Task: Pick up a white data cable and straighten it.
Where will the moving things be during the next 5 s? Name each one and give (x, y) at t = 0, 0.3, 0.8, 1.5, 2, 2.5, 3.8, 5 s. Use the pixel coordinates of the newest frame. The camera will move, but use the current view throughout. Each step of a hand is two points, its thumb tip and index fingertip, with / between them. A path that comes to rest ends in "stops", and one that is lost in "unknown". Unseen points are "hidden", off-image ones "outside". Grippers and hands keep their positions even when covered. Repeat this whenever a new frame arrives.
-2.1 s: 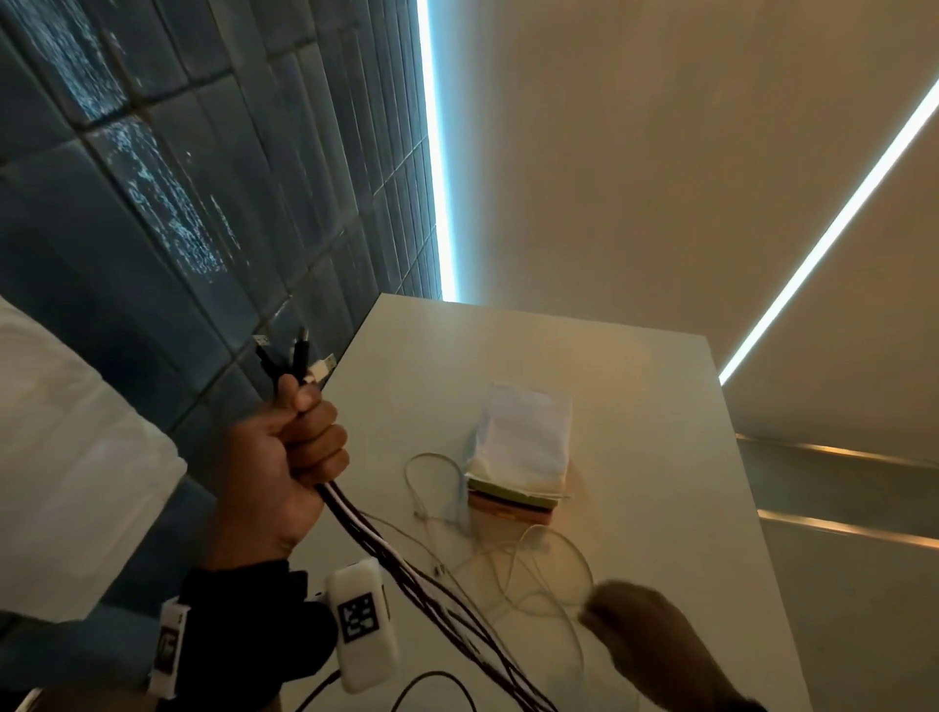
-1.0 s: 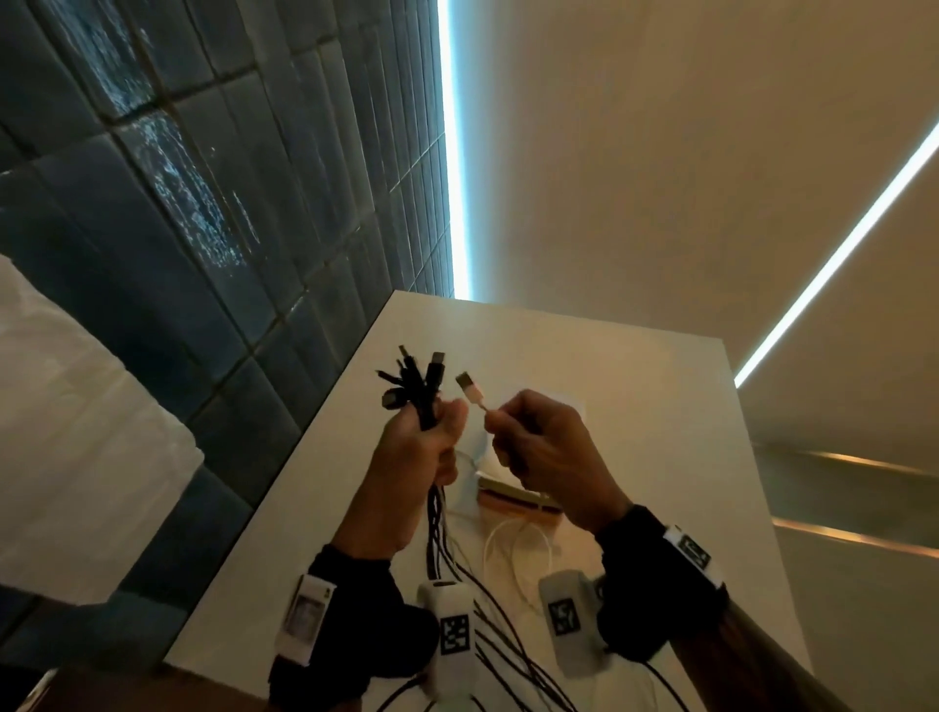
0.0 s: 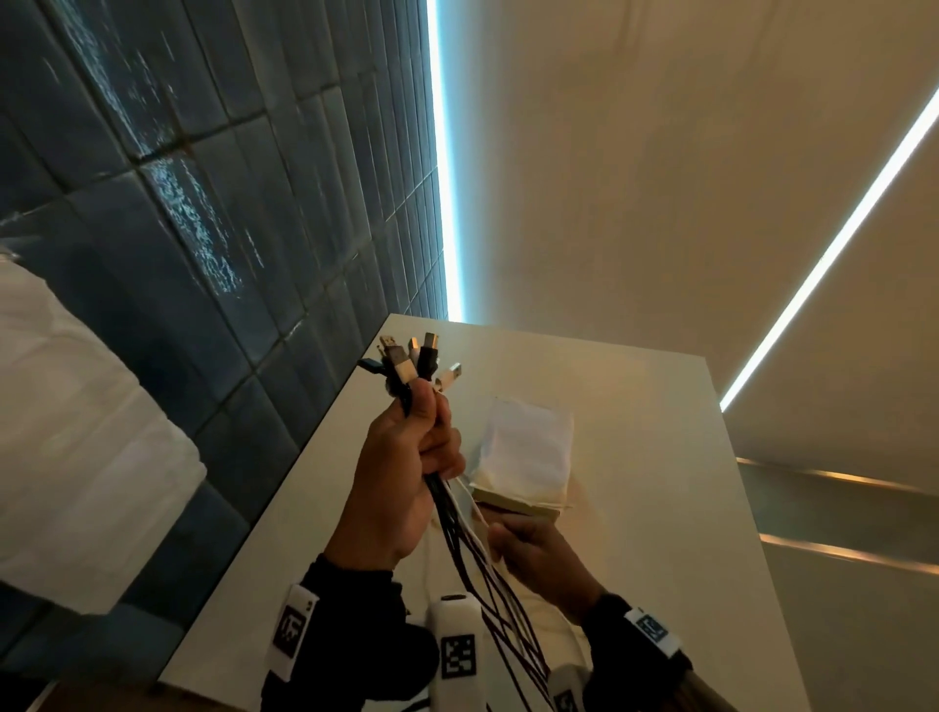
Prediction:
bundle of black and white data cables: (445, 514) (441, 522) (487, 500) (471, 526) (489, 525) (500, 520) (497, 515) (490, 518)
white USB data cable: (481, 518) (496, 534) (513, 478) (509, 556) (558, 460) (536, 482) (512, 501) (536, 477)
left hand: (422, 381)/(441, 422) (416, 387)/(434, 422) (459, 392)/(479, 427) (443, 392)/(461, 427) (478, 407)/(496, 437) (492, 401)/(513, 433) (473, 408)/(492, 433) (479, 418)/(501, 440)
right hand: (488, 523)/(494, 558) (521, 555)/(522, 579) (524, 504)/(530, 525) (531, 591)/(536, 611) (566, 473)/(569, 492) (542, 499)/(549, 521) (517, 505)/(524, 525) (547, 461)/(545, 484)

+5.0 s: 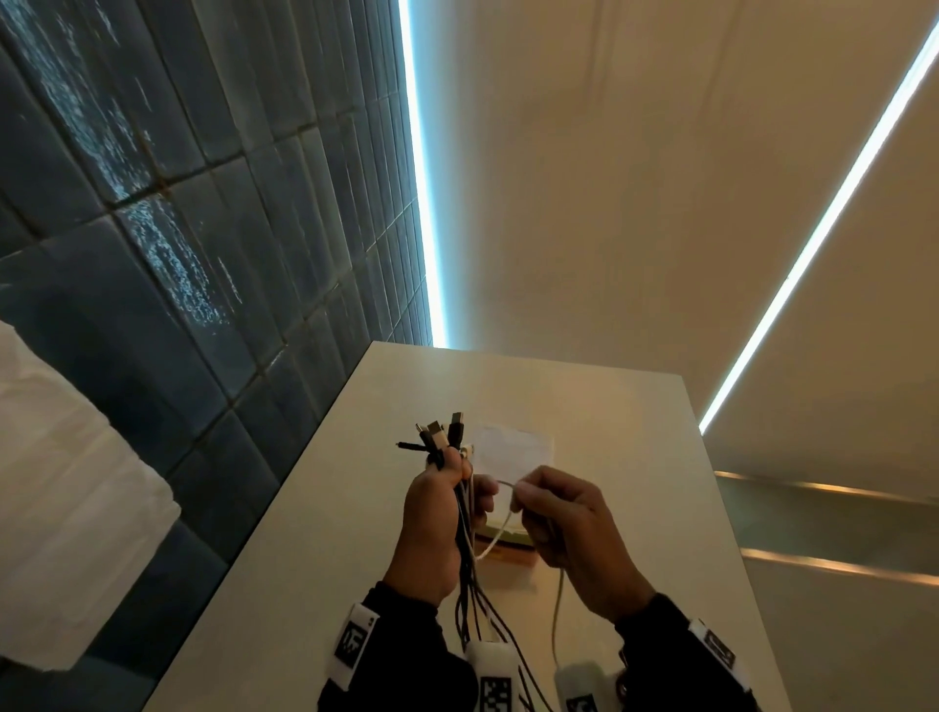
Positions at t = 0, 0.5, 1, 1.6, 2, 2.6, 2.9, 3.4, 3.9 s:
bundle of black and white data cables: (465, 551) (461, 537) (441, 556) (483, 544) (448, 547) (481, 530) (507, 534) (449, 539) (510, 543)
white USB data cable: (509, 506) (492, 566) (494, 588) (497, 522) (519, 559) (543, 553) (541, 508) (574, 512) (528, 502)
left hand: (453, 449)/(475, 471) (426, 423)/(437, 445) (411, 428)/(428, 456) (455, 433)/(475, 461) (402, 417)/(418, 444) (447, 403)/(459, 431) (487, 413)/(505, 442) (401, 417)/(413, 441) (484, 413)/(501, 446)
right hand: (520, 490)/(519, 513) (504, 588)/(508, 603) (546, 645)/(548, 662) (502, 526)/(506, 548) (607, 636)/(632, 680) (669, 588)/(668, 577) (550, 531)/(545, 549) (828, 547)/(822, 558) (529, 527)/(518, 532)

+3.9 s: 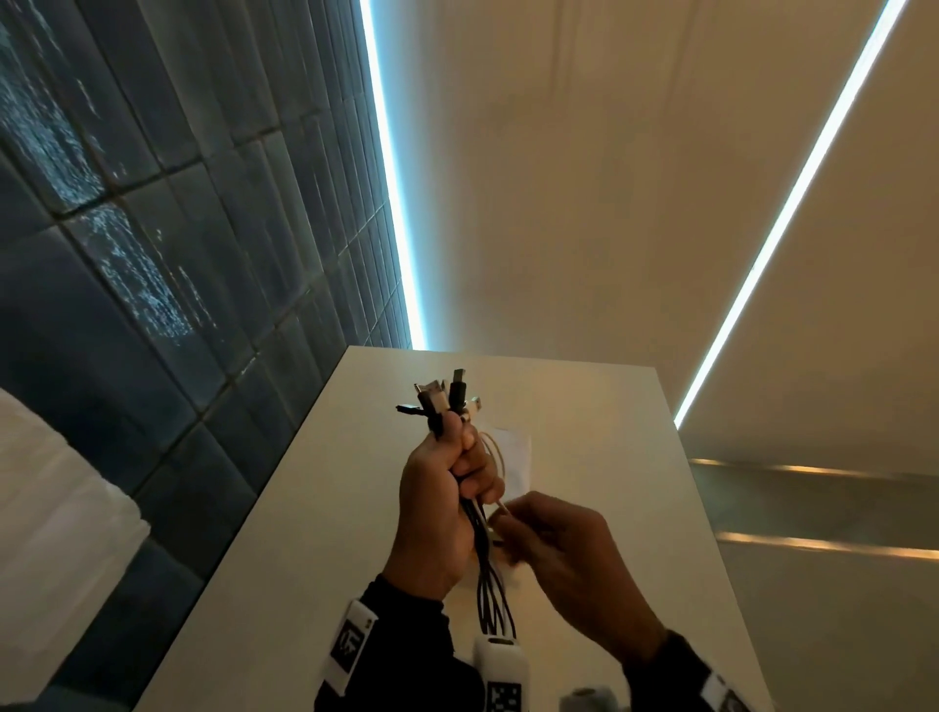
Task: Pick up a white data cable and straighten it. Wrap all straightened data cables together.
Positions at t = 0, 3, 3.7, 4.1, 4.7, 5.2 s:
bundle of black and white data cables: (481, 540) (610, 425) (512, 424) (589, 453) (510, 487) (552, 490)
left hand: (453, 413)/(470, 445) (617, 318)/(633, 356) (475, 274)/(492, 290) (564, 325)/(610, 341) (486, 363)/(500, 389) (607, 465)/(575, 488)
right hand: (501, 524)/(490, 529) (617, 407)/(578, 450) unknown

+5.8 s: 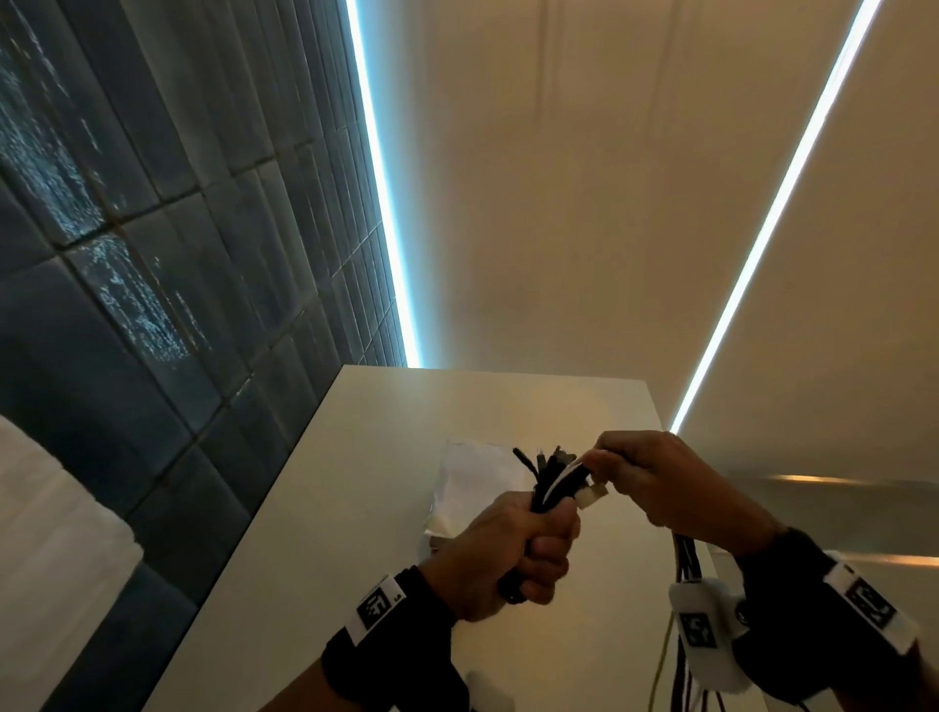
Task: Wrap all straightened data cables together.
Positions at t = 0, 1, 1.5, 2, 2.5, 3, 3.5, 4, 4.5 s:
bundle of black and white data cables: (540, 506) (512, 502) (498, 469) (483, 475) (478, 463) (480, 497) (511, 496) (458, 482) (473, 475)
left hand: (578, 503)/(569, 530) (532, 436)/(527, 498) (530, 445)/(522, 491) (483, 388)/(475, 444) (488, 396)/(490, 429) (531, 487)/(527, 496) (552, 496)/(559, 489) (504, 430)/(480, 472) (503, 415)/(491, 462)
right hand: (583, 453)/(599, 485) (532, 541)/(506, 494) (513, 540)/(490, 498) (544, 542)/(512, 548) (530, 543)/(547, 602) (593, 478)/(615, 509) (536, 408)/(556, 443) (568, 437)/(572, 491) (542, 455)/(529, 427)

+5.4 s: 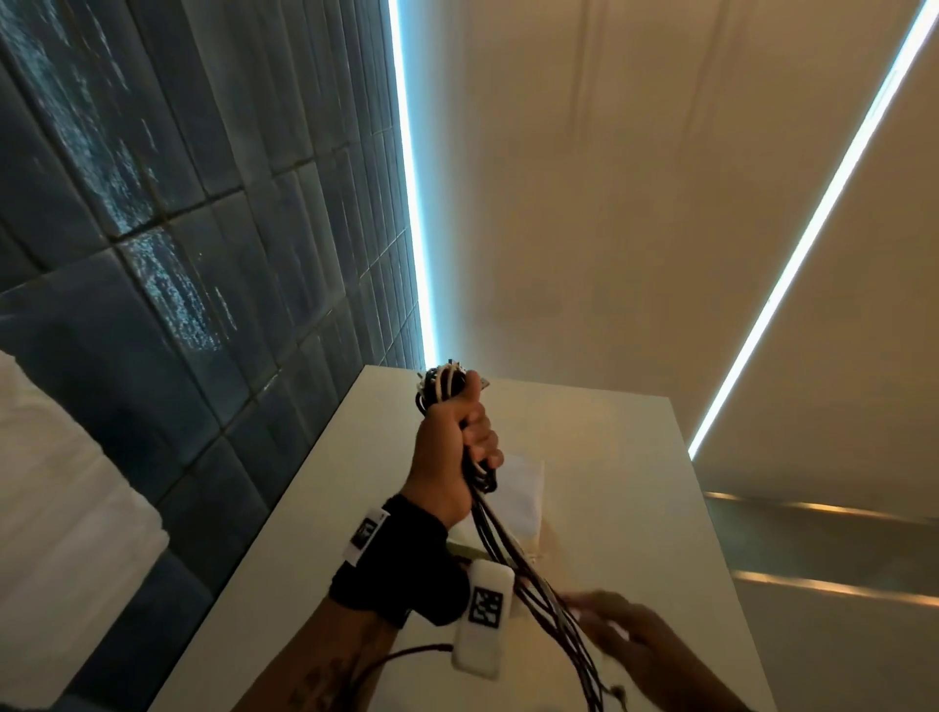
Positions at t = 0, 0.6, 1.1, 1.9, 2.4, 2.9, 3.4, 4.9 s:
bundle of black and white data cables: (464, 440) (474, 446) (473, 500) (511, 510) (480, 484) (496, 488) (479, 462) (483, 522)
left hand: (479, 376)/(470, 415) (489, 377)/(483, 421) (524, 467)/(484, 492) (555, 522)/(556, 491) (532, 456)/(512, 478) (523, 432)/(513, 471) (505, 418)/(500, 446) (532, 518)/(521, 521)
right hand: (578, 619)/(555, 609) (545, 573)/(561, 634) (592, 511)/(613, 539) (546, 455)/(561, 472) (567, 444)/(580, 480) (583, 449)/(567, 435) (496, 503)/(498, 484) (542, 522)/(541, 542)

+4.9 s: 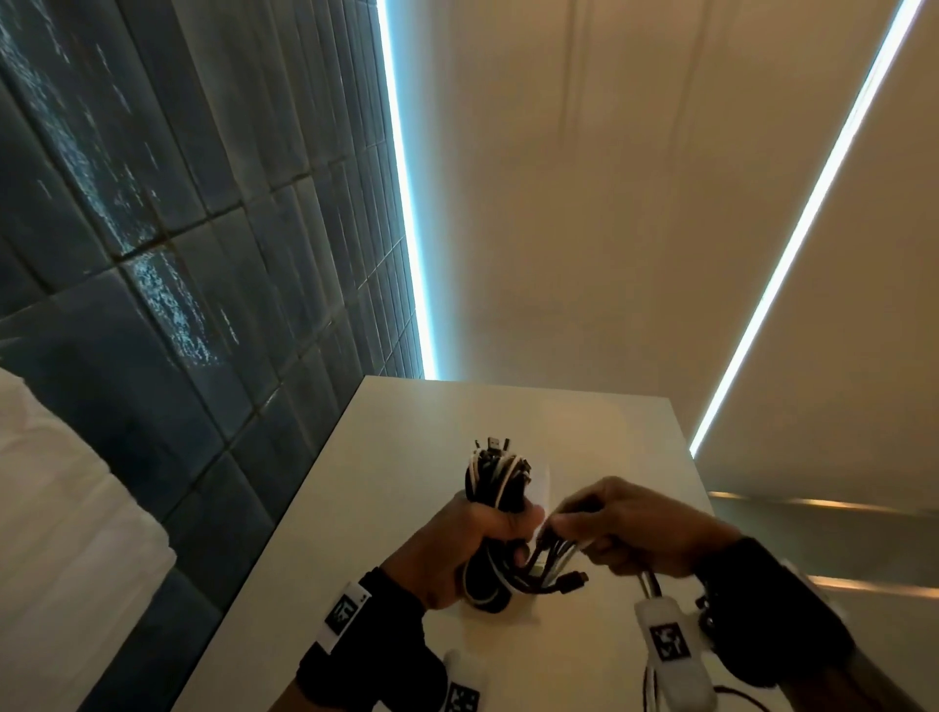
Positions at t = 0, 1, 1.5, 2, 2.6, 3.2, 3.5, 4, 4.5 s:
bundle of black and white data cables: (494, 529) (492, 511) (511, 546) (488, 526) (471, 483) (448, 444) (486, 513) (491, 530) (495, 506)
left hand: (544, 523)/(533, 526) (529, 493)/(516, 501) (557, 555)/(566, 539) (531, 498)/(509, 520) (504, 448)/(509, 469) (478, 410)/(468, 427) (528, 488)/(514, 496) (542, 532)/(532, 525) (538, 500)/(534, 484)
right hand: (553, 526)/(552, 546) (556, 593)/(544, 606) (546, 525)/(565, 542) (587, 495)/(584, 530) (492, 521)/(484, 485) (492, 556)/(484, 607) (533, 587)/(560, 609) (576, 439)/(602, 464) (541, 427)/(553, 461)

